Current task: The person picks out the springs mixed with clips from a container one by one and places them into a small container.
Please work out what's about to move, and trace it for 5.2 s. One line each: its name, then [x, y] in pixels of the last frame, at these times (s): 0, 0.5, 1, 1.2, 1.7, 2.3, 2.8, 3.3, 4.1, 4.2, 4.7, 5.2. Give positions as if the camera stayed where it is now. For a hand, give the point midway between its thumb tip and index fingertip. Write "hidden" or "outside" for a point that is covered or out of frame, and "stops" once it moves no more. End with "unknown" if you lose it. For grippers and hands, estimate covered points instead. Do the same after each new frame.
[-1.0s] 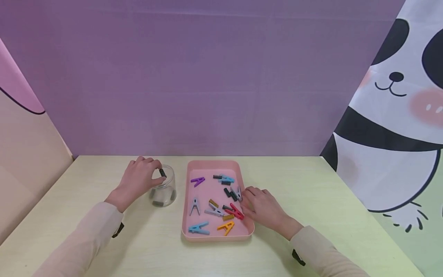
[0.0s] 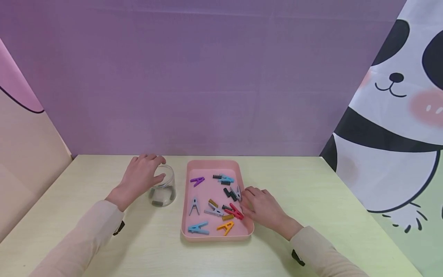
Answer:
gold spring: [213, 202] [213, 202] [213, 202] [213, 202] [213, 202] [214, 204] [213, 203] [213, 202] [210, 194] [208, 192] [194, 176] [173, 168]
left hand: [175, 168] [194, 174] [210, 191] [215, 194] [219, 198] [219, 200] [218, 200] [218, 199] [214, 191] [212, 189] [198, 175] [177, 169]

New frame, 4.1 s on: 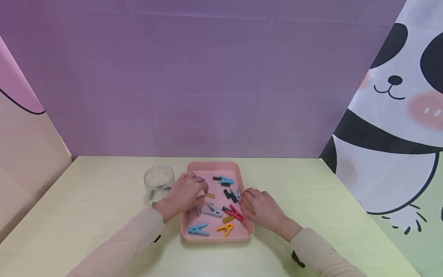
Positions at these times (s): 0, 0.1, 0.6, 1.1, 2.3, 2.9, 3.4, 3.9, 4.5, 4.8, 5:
gold spring: [210, 195] [208, 193] [194, 177] [173, 169] hidden hidden hidden hidden hidden hidden hidden
left hand: [214, 193] [212, 190] [198, 176] [177, 170] [167, 174] [170, 172] [181, 172] [200, 181] [218, 199] [224, 203] [227, 205]

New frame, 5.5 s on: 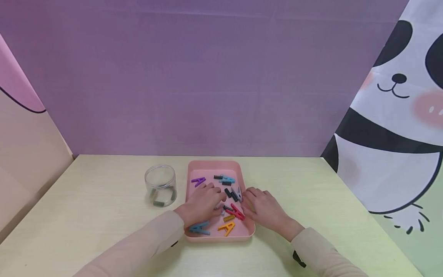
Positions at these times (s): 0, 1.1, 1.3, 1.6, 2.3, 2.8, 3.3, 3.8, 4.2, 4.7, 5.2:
black spring: [228, 209] [228, 208] [228, 208] [228, 208] [224, 205] [214, 196] [197, 180] [179, 171] [165, 173] [158, 174] hidden
left hand: [234, 203] [235, 205] [235, 206] [235, 207] [231, 203] [219, 194] [203, 180] [184, 172] [171, 172] stops

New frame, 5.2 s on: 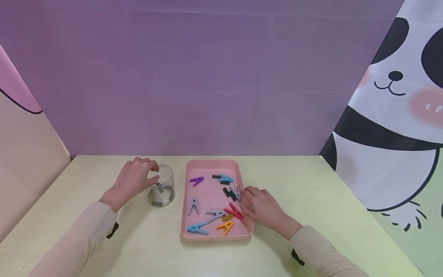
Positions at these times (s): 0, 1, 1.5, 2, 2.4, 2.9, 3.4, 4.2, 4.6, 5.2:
gold spring: [228, 218] [228, 218] [228, 218] [228, 218] [228, 218] [228, 218] [229, 217] [229, 218] [228, 216] [219, 207]
left hand: [168, 174] [179, 170] [197, 181] [215, 198] [228, 210] [237, 214] [236, 216] [235, 217] [235, 215] [225, 206]

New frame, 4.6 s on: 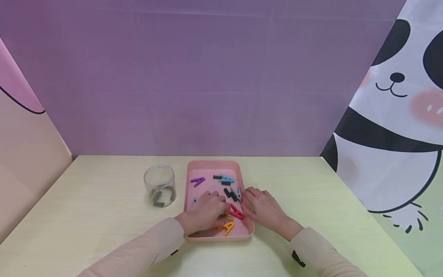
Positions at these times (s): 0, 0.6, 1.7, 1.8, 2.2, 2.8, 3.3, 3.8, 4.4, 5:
gold spring: [229, 217] [220, 208] [176, 174] [173, 173] [164, 174] [159, 177] hidden hidden hidden hidden
left hand: [236, 216] [226, 207] [183, 175] [180, 174] [171, 173] [169, 175] [169, 174] [172, 170] [198, 175] unknown

